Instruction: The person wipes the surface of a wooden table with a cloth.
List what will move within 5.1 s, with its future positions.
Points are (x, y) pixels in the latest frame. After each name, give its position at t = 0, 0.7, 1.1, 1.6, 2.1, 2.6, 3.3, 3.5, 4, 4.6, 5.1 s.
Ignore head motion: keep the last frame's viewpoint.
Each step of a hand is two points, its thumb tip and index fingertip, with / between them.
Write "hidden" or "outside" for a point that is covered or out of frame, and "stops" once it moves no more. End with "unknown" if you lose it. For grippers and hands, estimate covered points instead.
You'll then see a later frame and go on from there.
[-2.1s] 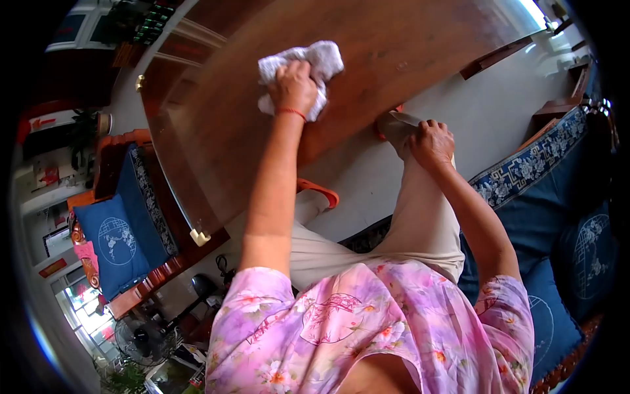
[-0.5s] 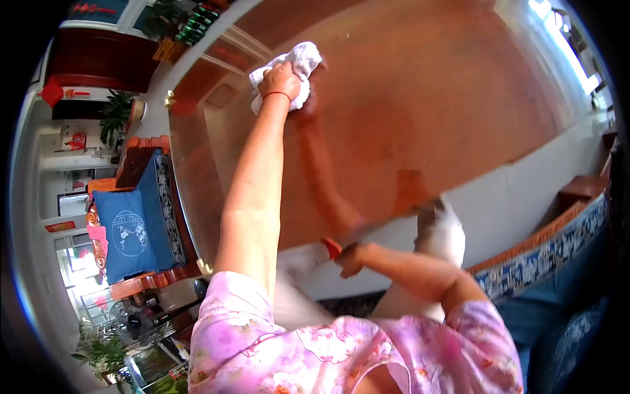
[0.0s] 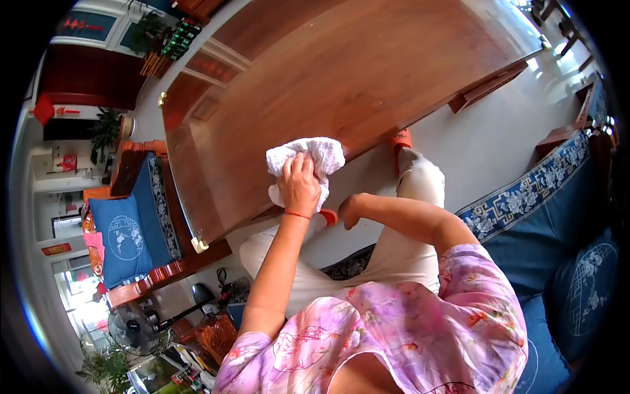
white cloth: (305, 164) (277, 49) (292, 51) (306, 162) (279, 155) (274, 145) (275, 143) (279, 160) (327, 85) (340, 10) (362, 110)
left hand: (311, 167)/(312, 156) (277, 45)/(275, 46) (294, 50)/(291, 50) (311, 165)/(311, 160) (276, 156)/(275, 150) (269, 146)/(267, 137) (270, 147)/(264, 137) (274, 168)/(272, 151) (327, 85)/(328, 75) (343, 8)/(338, 9) (377, 112)/(371, 106)
right hand: (349, 228)/(350, 220) (323, 209)/(320, 207) (326, 219)/(323, 214) (368, 191)/(368, 180) (395, 183)/(398, 175) (400, 218)/(404, 205) (404, 193)/(399, 191) (387, 205)/(388, 202) (340, 213)/(340, 211) (331, 208)/(323, 202) (350, 277)/(340, 267)

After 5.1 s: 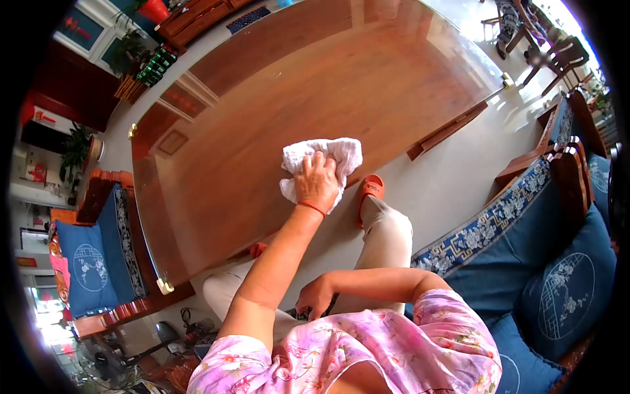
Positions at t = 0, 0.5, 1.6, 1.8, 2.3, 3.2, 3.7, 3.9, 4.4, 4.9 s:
white cloth: (322, 165) (301, 178) (302, 52) (318, 67) (336, 171) (372, 124) (451, 81) (450, 83) (384, 128) (232, 218)
left hand: (336, 168)/(331, 162) (214, 243)/(210, 234) (220, 280)/(208, 272) (222, 280)/(210, 273) (225, 291)/(212, 280) (222, 287)/(212, 279) (218, 290)/(209, 283) (218, 289)/(209, 283) (227, 282)/(219, 275) (225, 283)/(218, 276)
right hand: (315, 321)/(304, 312) (305, 192)/(322, 164) (288, 60)/(299, 40) (314, 79)/(316, 58) (335, 193)/(331, 167) (366, 133)/(376, 115) (443, 81)/(459, 76) (443, 85)/(458, 76) (376, 141)/(387, 124) (234, 237)/(226, 217)

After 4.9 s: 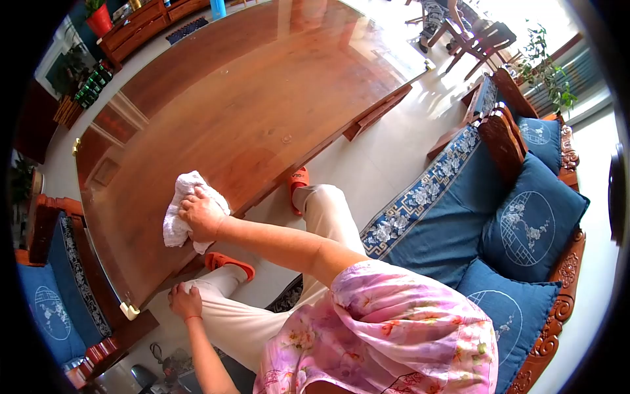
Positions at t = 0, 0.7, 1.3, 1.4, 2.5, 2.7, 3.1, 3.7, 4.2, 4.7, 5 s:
white cloth: (192, 209) (340, 65) (387, 78) (384, 82) (255, 156) (224, 182) (200, 203) (364, 85) (405, 69) (389, 74) (357, 88)
right hand: (196, 228)/(186, 209) (335, 66)/(344, 57) (383, 80)/(393, 72) (379, 84)/(390, 76) (249, 172)/(258, 150) (221, 202)/(224, 181) (204, 218)/(203, 198) (359, 87)/(369, 80) (398, 65)/(410, 64) (383, 74)/(391, 68) (350, 93)/(358, 85)

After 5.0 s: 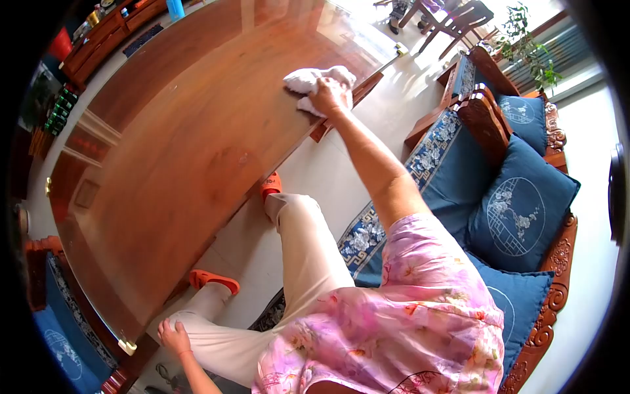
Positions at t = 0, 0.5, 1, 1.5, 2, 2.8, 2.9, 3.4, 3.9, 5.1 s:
white cloth: (318, 87) (200, 192) (189, 192) (309, 79) (331, 73) (132, 266) (132, 271) (182, 204) (307, 100) (123, 324)
left hand: (176, 324)/(168, 321) (177, 324)/(169, 321) (179, 332)/(171, 329) (181, 338)/(170, 336) (179, 353)/(167, 357) (173, 346)/(166, 347) (173, 347)/(167, 347) (177, 350)/(168, 350) (177, 347)/(167, 347) (173, 352)/(169, 351)
right hand: (310, 93)/(319, 82) (197, 211)/(194, 196) (192, 206)/(188, 190) (303, 81)/(313, 67) (320, 73)/(327, 67) (137, 283)/(129, 266) (140, 292)/(131, 274) (183, 219)/(179, 195) (296, 107)/(312, 89) (131, 337)/(120, 323)

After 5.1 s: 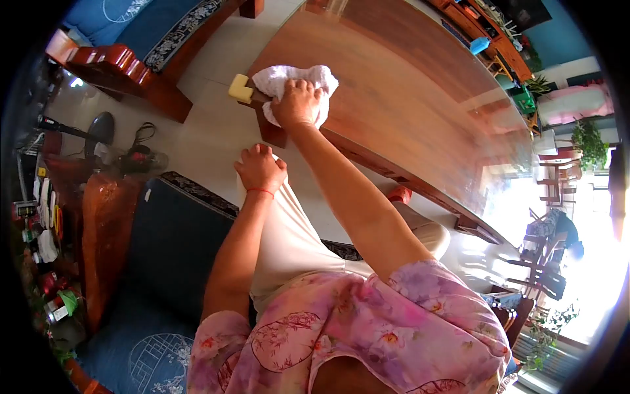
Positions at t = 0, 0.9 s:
white cloth: (294, 89) (407, 158)
right hand: (277, 99)/(292, 83) (392, 172)/(401, 151)

